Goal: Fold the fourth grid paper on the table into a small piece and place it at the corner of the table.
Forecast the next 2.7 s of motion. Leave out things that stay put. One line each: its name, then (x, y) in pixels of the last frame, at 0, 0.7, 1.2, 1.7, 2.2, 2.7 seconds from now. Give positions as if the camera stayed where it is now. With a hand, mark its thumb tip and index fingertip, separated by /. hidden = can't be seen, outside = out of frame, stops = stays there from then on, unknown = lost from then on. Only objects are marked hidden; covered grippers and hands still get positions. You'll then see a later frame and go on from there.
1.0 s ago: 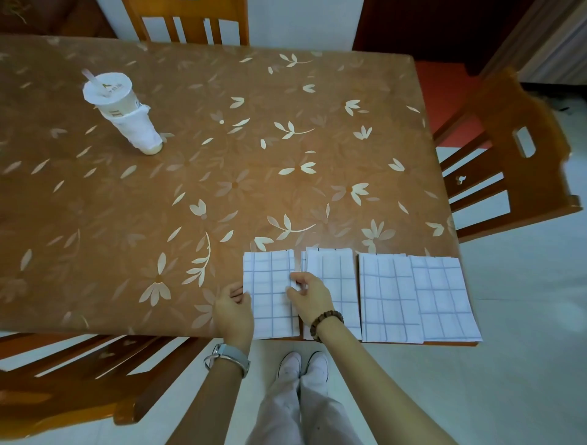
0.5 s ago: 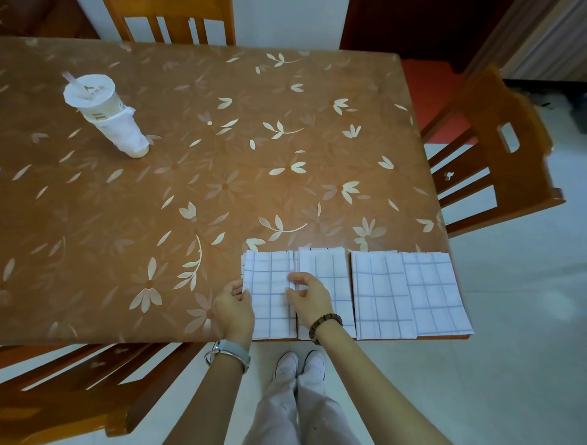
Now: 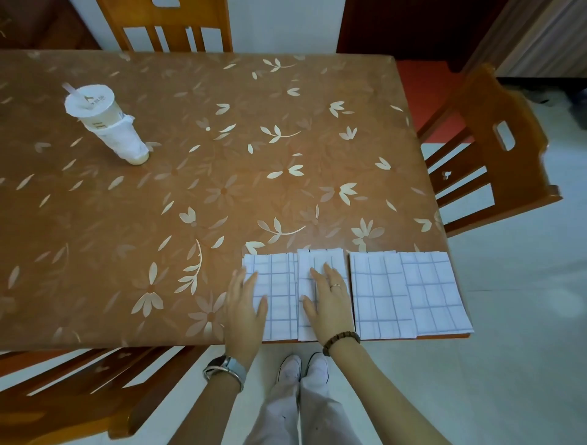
left hand: (263, 293)/(256, 273) (286, 310)/(282, 282) (307, 309)/(296, 283) (310, 313)/(301, 285) (306, 316)/(297, 284) (304, 312)/(299, 282)
right hand: (305, 292)/(313, 267) (300, 317)/(306, 281) (307, 345)/(315, 297) (311, 340)/(321, 297) (333, 306)/(349, 278) (342, 301)/(359, 280)

